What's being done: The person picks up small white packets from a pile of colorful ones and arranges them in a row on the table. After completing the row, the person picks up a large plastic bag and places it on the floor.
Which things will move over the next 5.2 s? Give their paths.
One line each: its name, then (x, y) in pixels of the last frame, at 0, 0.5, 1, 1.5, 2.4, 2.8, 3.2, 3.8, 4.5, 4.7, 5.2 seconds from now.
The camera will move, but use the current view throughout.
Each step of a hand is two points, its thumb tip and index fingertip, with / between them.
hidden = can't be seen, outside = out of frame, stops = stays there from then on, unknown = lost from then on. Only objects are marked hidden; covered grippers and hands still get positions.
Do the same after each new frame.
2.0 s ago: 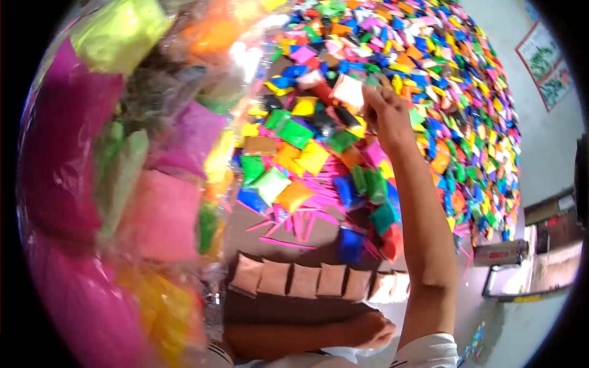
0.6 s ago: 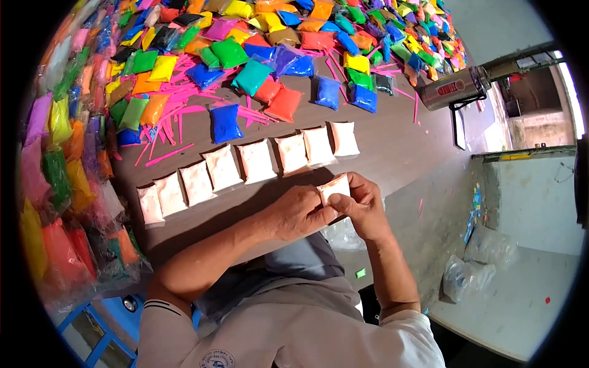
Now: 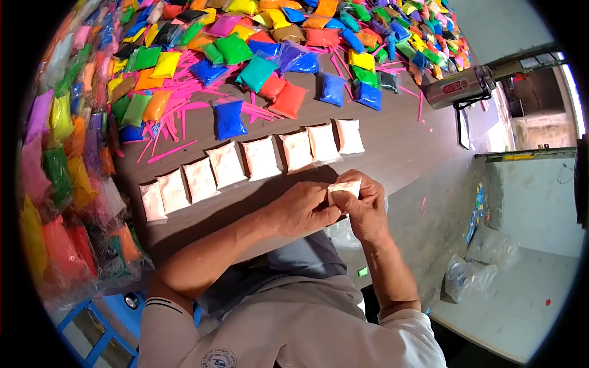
small white packet: (343, 191) (344, 183) (357, 197) (350, 191) stops
right hand: (338, 193)/(336, 185) (346, 188)/(339, 178) (355, 202)/(359, 190) (352, 201)/(359, 185) (349, 200)/(343, 193) (353, 197)/(345, 191) (349, 196)/(342, 191) (353, 193)/(344, 186) (348, 198)/(340, 193) (347, 196)/(341, 191) (350, 195)/(344, 186)

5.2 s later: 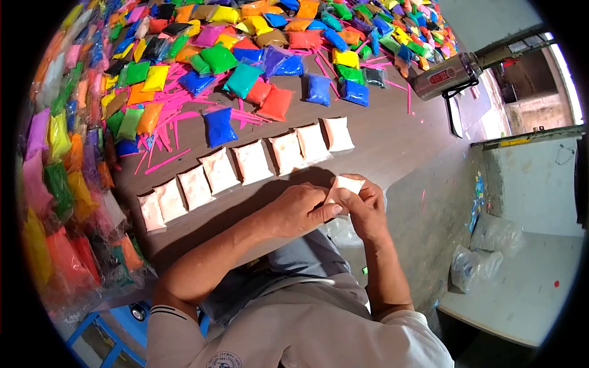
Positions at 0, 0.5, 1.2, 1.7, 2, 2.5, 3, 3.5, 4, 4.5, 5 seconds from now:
small white packet: (344, 190) (345, 189) (377, 142) (375, 164) (347, 192) stops
left hand: (339, 210)/(333, 209) (341, 210)/(333, 205) (335, 211)/(316, 211) (334, 212)/(318, 212) (336, 214)/(327, 212) (339, 209)/(334, 206) (340, 203)/(338, 203) (338, 208)/(335, 208) stops
right hand: (342, 191)/(336, 182) (345, 189)/(338, 185) (375, 139)/(372, 138) (373, 157)/(366, 156) (347, 192)/(340, 189) (347, 189)/(336, 187) (349, 184)/(340, 182) (337, 192)/(334, 183) (341, 186)/(335, 181) (346, 186)/(335, 176) (351, 187)/(340, 182)

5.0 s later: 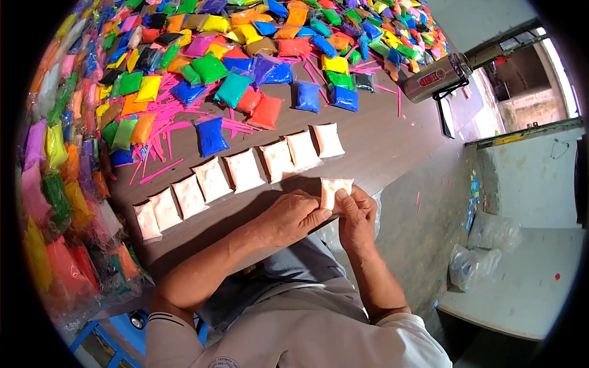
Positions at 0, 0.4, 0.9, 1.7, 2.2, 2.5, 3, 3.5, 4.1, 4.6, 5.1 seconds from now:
small white packet: (336, 193) (334, 192) (335, 193) (366, 143) (348, 136) stops
left hand: (330, 212)/(322, 214) (329, 213)/(323, 213) (329, 213)/(320, 215) (326, 217)/(309, 220) (324, 218)/(308, 221) (324, 219)/(308, 223) (323, 220)/(309, 222) (322, 222)/(308, 224) (323, 221)/(321, 214) (323, 221)/(318, 220) unknown
right hand: (341, 193)/(331, 188) (331, 197)/(325, 190) (335, 197)/(327, 192) (373, 128)/(366, 128) (342, 136)/(350, 119) (328, 144)/(329, 126) (307, 151)/(307, 126) (271, 171)/(267, 144) (220, 189)/(206, 173) (177, 216)/(166, 204) (137, 73)/(132, 70)

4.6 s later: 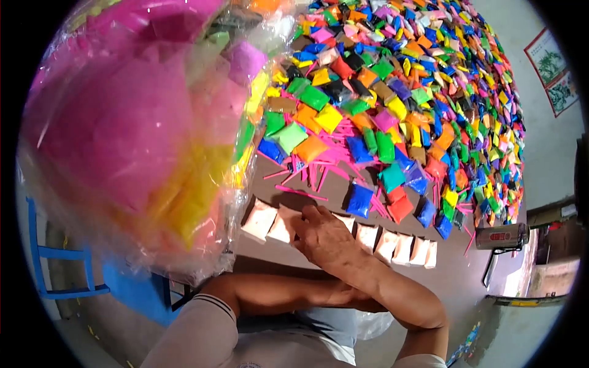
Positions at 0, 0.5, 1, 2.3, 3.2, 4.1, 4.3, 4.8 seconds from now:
small white packet: (328, 57) (328, 57) (327, 55) (435, 194) (404, 297) (406, 291) (408, 290) (405, 296)
right hand: (299, 239)/(298, 224) (338, 102)/(334, 95) (327, 52)/(337, 44) (433, 191)/(433, 191) (408, 296)/(404, 290) (410, 291)/(404, 283) (418, 294)/(407, 284) (408, 297)/(404, 290)

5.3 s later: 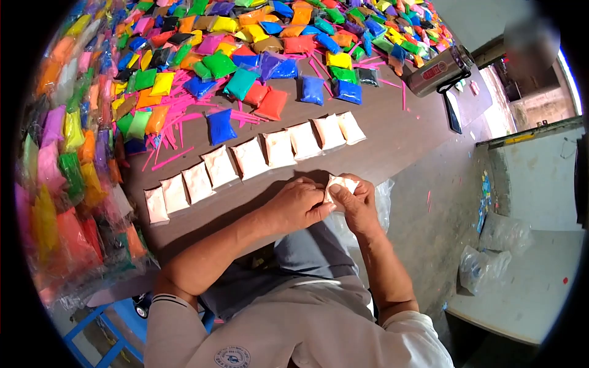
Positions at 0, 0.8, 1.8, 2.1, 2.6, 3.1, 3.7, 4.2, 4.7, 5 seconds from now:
small white packet: (340, 190) (353, 189) (364, 122) stops
left hand: (331, 209)/(326, 204) (333, 212)/(319, 213) (325, 214)/(313, 216) (319, 216)/(308, 217) (320, 212)/(310, 212) (324, 213)/(321, 207) (325, 212)/(325, 205) (328, 211)/(314, 213) stops
right hand: (334, 187)/(330, 187) (355, 182)/(348, 182) (308, 169)/(303, 146) (180, 246)/(169, 204) (201, 226)/(202, 181) (250, 202)/(262, 159) (301, 167)/(320, 137) (351, 129)/(358, 109) (283, 69)/(294, 40) (233, 11)/outside

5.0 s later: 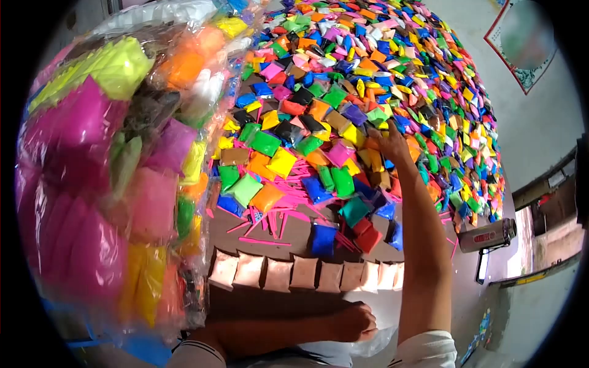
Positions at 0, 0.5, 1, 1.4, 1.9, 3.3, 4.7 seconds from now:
small white packet: hidden hidden hidden hidden hidden (406, 99) (386, 314)
purple packet: (354, 115) (287, 131) (302, 171) stops
left hand: (371, 332)/(362, 331) (376, 331)/(364, 330) (373, 332)/(363, 330) (373, 334)/(363, 332) (374, 333)/(362, 332) (372, 306)/(365, 304) (385, 328)/(375, 325)
right hand: (368, 130)/(384, 121) (311, 126)/(314, 119) (337, 87)/(344, 89) (277, 110)/(287, 105) (326, 174)/(333, 146) (415, 96)/(412, 99) (392, 315)/(384, 312)

